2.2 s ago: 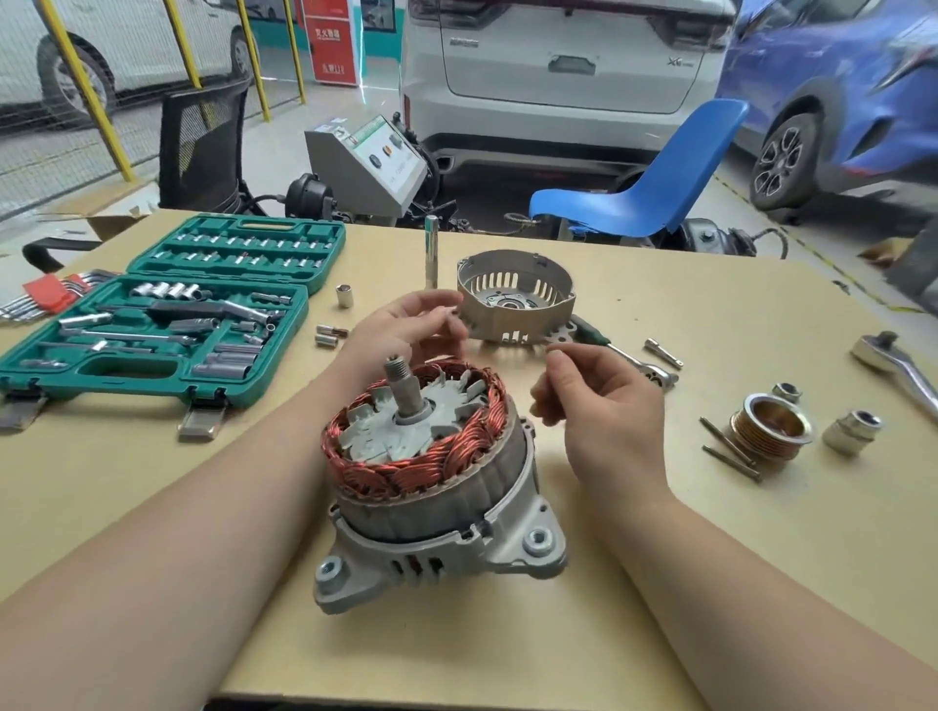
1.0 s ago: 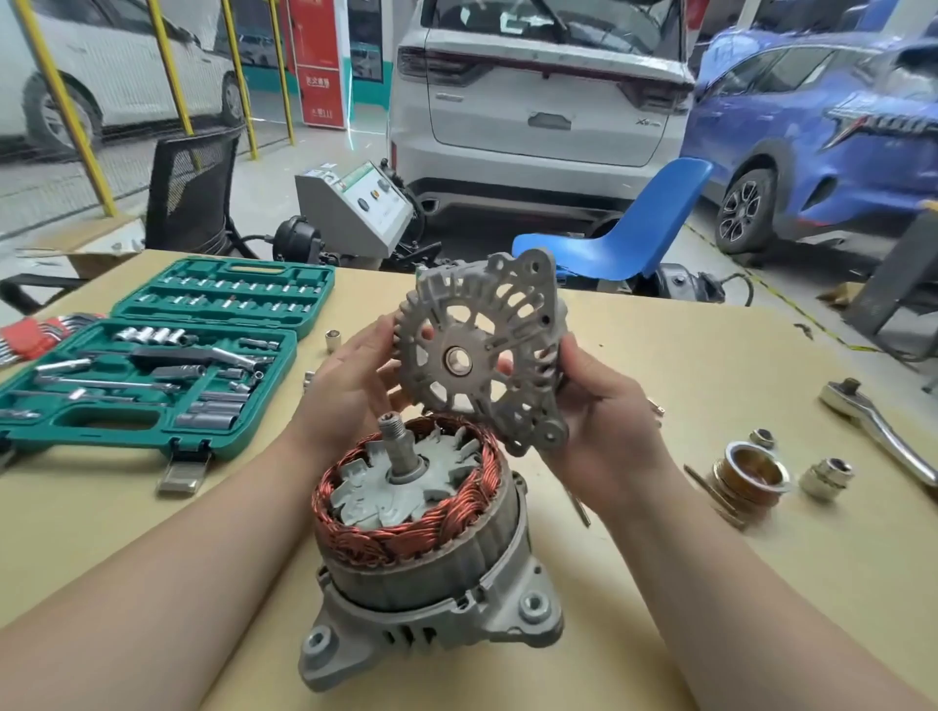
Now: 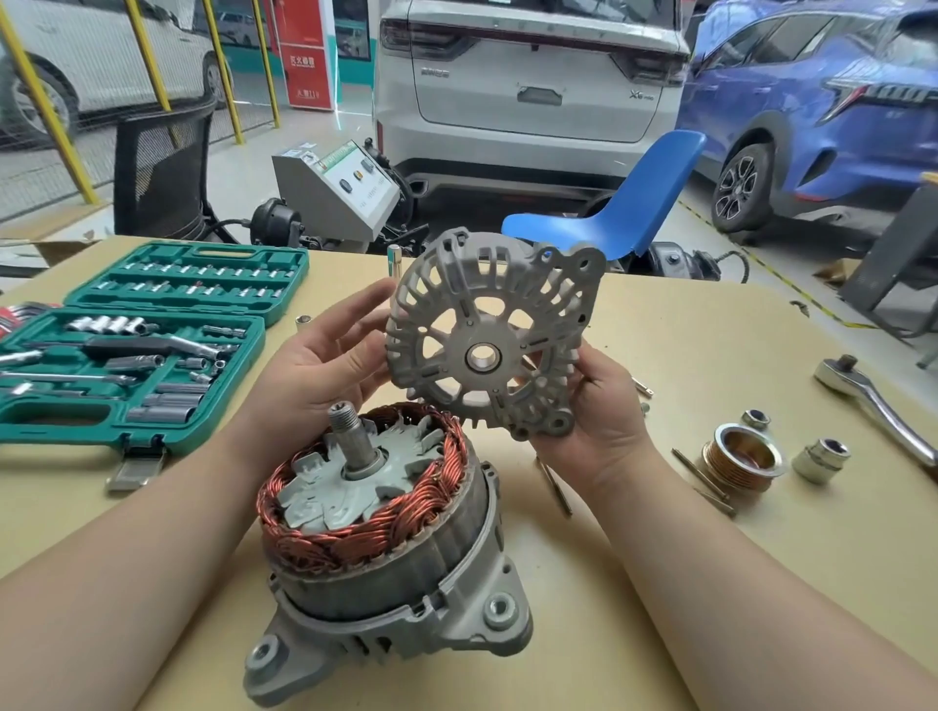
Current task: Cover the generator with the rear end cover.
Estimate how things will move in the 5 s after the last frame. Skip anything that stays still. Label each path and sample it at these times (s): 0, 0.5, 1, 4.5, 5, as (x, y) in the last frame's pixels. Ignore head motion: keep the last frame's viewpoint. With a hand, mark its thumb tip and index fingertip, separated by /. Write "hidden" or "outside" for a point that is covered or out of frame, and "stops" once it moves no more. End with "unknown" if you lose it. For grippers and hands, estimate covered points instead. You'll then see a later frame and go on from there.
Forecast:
gray vented metal end cover: (490, 334) (477, 341) (462, 335) (358, 504) (352, 512)
alternator body with copper stator and rotor: (381, 540) (381, 540) (381, 540) (381, 540) (396, 634)
left hand: (375, 347)/(397, 292) (379, 319)/(414, 342) (372, 308)/(409, 335) (202, 475)/(294, 456) (333, 658)/(289, 460)
right hand: (540, 331)/(496, 322) (551, 331)/(488, 333) (513, 341)/(471, 332) (440, 505)/(419, 424) (414, 592)/(439, 430)

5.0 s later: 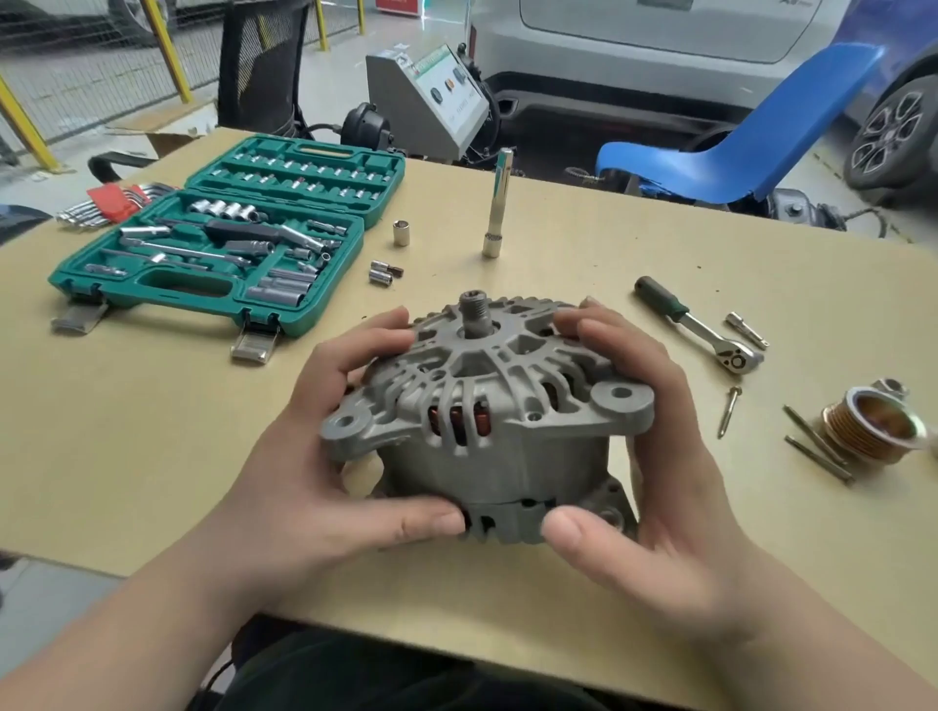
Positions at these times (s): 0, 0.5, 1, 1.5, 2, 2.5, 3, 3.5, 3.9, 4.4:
gray vented metal end cover: (481, 396) (485, 378) (495, 323) (498, 329) (491, 331) (489, 339) (489, 339) (420, 340) (391, 347) (479, 350)
alternator body with copper stator and rotor: (498, 519) (484, 480) (490, 412) (493, 407) (489, 402) (489, 405) (492, 406) (491, 363) (473, 349) (543, 314)
left hand: (452, 523)/(411, 343) (463, 508)/(427, 336) (421, 396)/(431, 291) (686, 224)/(603, 247) (615, 245)/(592, 265) (604, 256)/(604, 270) (602, 250)/(596, 267) (439, 194)/(458, 199) (325, 246)/(361, 224) (424, 255)/(417, 243)
right hand: (538, 479)/(569, 332) (536, 462)/(595, 306) (534, 419)/(587, 301) (596, 403)/(600, 350) (589, 402)/(576, 350) (558, 421)/(565, 378) (555, 421)/(561, 360) (534, 376)/(546, 269) (518, 333)/(475, 239) (611, 305)/(573, 292)

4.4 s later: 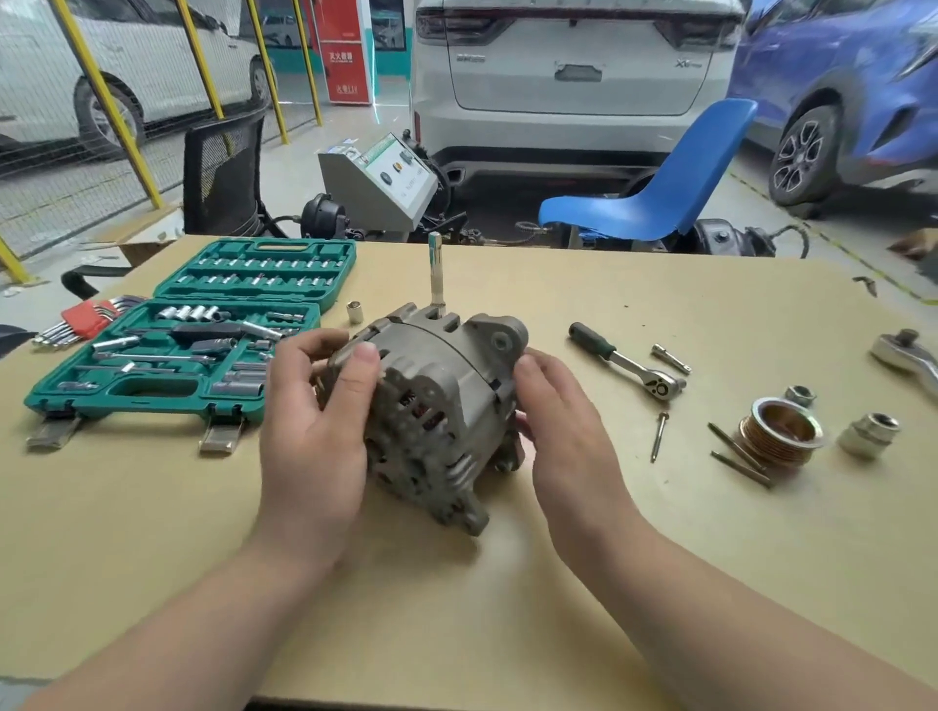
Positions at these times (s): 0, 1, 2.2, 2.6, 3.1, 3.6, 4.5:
gray vented metal end cover: (410, 418) (352, 350) (439, 314) (481, 299) (490, 294) stops
alternator body with copper stator and rotor: (476, 374) (426, 407) (442, 402) (491, 389) (503, 387) (502, 386) (509, 376)
left hand: (351, 346)/(349, 334) (356, 242)/(392, 306) (411, 301)/(440, 318) (460, 282)/(466, 262) (490, 393)/(458, 292) (491, 366)/(453, 283) (499, 353)/(468, 304)
right hand: (513, 365)/(487, 357) (419, 496)/(426, 432) (451, 421)/(469, 301) (498, 401)/(518, 291) (569, 310)/(549, 285) (563, 313)/(543, 296) (525, 365)/(518, 320)

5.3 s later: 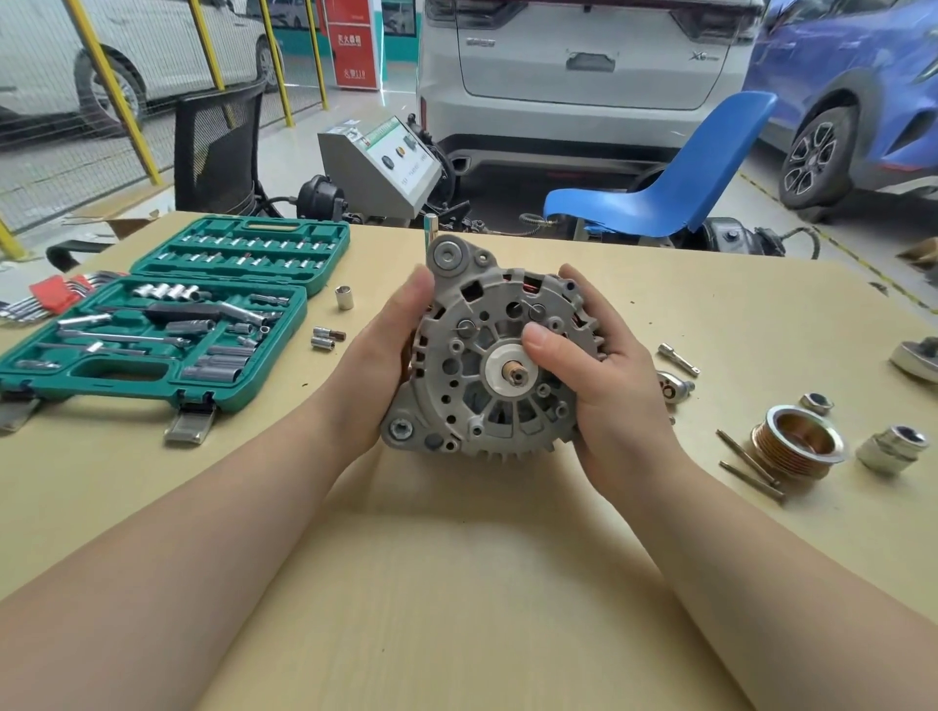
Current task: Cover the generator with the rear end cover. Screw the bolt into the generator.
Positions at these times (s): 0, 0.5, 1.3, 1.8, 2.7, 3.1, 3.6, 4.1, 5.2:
gray vented metal end cover: (487, 268) (485, 259) (441, 365) (439, 367) (417, 354) (414, 354) (408, 348) (415, 358) (423, 363)
alternator body with copper stator and rotor: (503, 364) (508, 354) (528, 363) (527, 365) (510, 361) (509, 358) (503, 348) (478, 356) (483, 354)
long metal bolt: (676, 437) (676, 437) (676, 437) (676, 437) (676, 437) (664, 446) (630, 287) (441, 274) (442, 296)
left hand: (439, 273)/(486, 298) (416, 300)/(445, 307) (435, 305)/(433, 301) (450, 312)/(442, 304) (433, 295)/(439, 306) (428, 289)/(442, 304) (410, 280)/(439, 301) (426, 285)/(430, 306) (432, 279)/(440, 300)
right hand: (525, 333)/(558, 268) (537, 314)/(561, 261) (574, 313)/(567, 277) (584, 320)/(579, 286) (659, 258)/(644, 264) (665, 416)/(707, 420) (631, 266)/(632, 275) (481, 274)/(478, 261) (477, 297)/(492, 282)

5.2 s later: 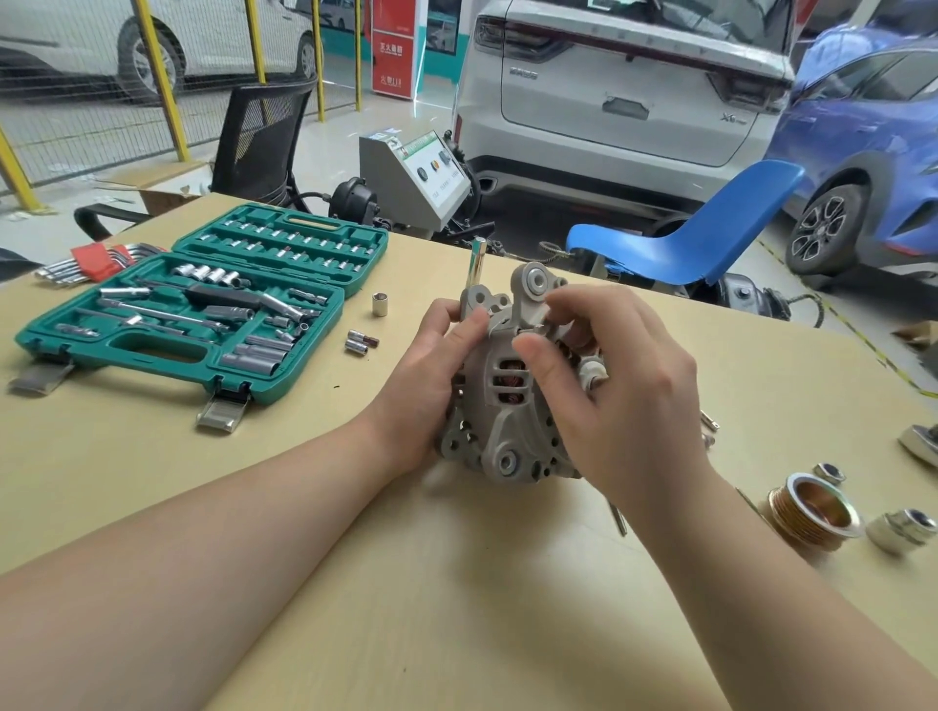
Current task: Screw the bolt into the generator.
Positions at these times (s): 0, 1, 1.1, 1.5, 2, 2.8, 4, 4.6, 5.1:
gray vented metal end cover: (467, 384) (470, 387) (470, 388) (469, 387) (465, 383) (492, 430) (478, 427) stops
alternator body with copper stator and rotor: (528, 384) (527, 387) (527, 389) (526, 388) (555, 372) (538, 356) (531, 353) stops
long metal bolt: (617, 519) (617, 519) (617, 519) (617, 519) (617, 519) (611, 446) (545, 409) (553, 406) (554, 408)
left hand: (491, 305)/(490, 324) (502, 317)/(492, 318) (504, 318)/(494, 319) (506, 315)/(494, 319) (514, 320)/(510, 315) (476, 302)/(529, 332) (487, 300)/(539, 329) (489, 298)/(535, 325) (486, 299)/(533, 325)
right hand: (542, 331)/(555, 319) (531, 326)/(560, 332) (539, 336)/(552, 309) (544, 325)/(551, 330) (654, 306)/(649, 299) (601, 444)/(611, 459) (545, 409)/(540, 395) (538, 393)/(554, 404) (543, 398)/(551, 382)

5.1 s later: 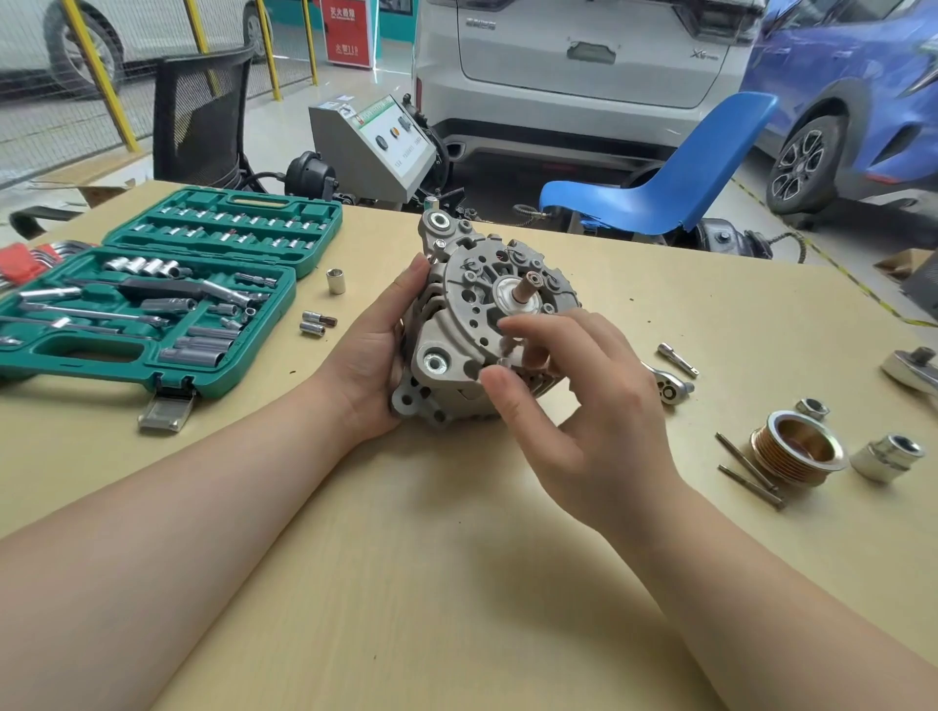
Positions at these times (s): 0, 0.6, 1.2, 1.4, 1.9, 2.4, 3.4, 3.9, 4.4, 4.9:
gray vented metal end cover: (443, 400) (441, 401) (445, 400) (446, 400) (461, 403) stops
alternator body with copper stator and rotor: (491, 311) (492, 312) (490, 314) (495, 313) (499, 315) (496, 314) (496, 314) (489, 318) (465, 317) (467, 320)
long metal bolt: (500, 367) (504, 363) (495, 369) (496, 369) (493, 369) (488, 368) (491, 368) (475, 380) (402, 371) (403, 370)
long metal bolt: (746, 462) (746, 462) (746, 462) (746, 462) (746, 462) (770, 498) hidden hidden (593, 397) (629, 336)
long metal bolt: (750, 485) (750, 485) (750, 485) (750, 485) (750, 485) (766, 509) (604, 445) (597, 424) (616, 422) (616, 422)
left hand: (437, 260)/(493, 285) (436, 261)/(490, 282) (437, 260)/(495, 281) (438, 261)/(496, 282) (441, 260)/(490, 282) (434, 261)/(483, 284) (435, 261)/(483, 283) (459, 317)/(458, 287) (415, 311)/(471, 304) (428, 317)/(476, 313)
right hand: (500, 359)/(509, 342) (497, 355)/(516, 364) (606, 313)/(532, 309) (563, 349)/(550, 343) (714, 383)/(728, 407) (731, 445)/(702, 429) (609, 434)/(576, 421) (593, 420)/(592, 405) (597, 399)/(604, 403) (617, 360)/(595, 318)

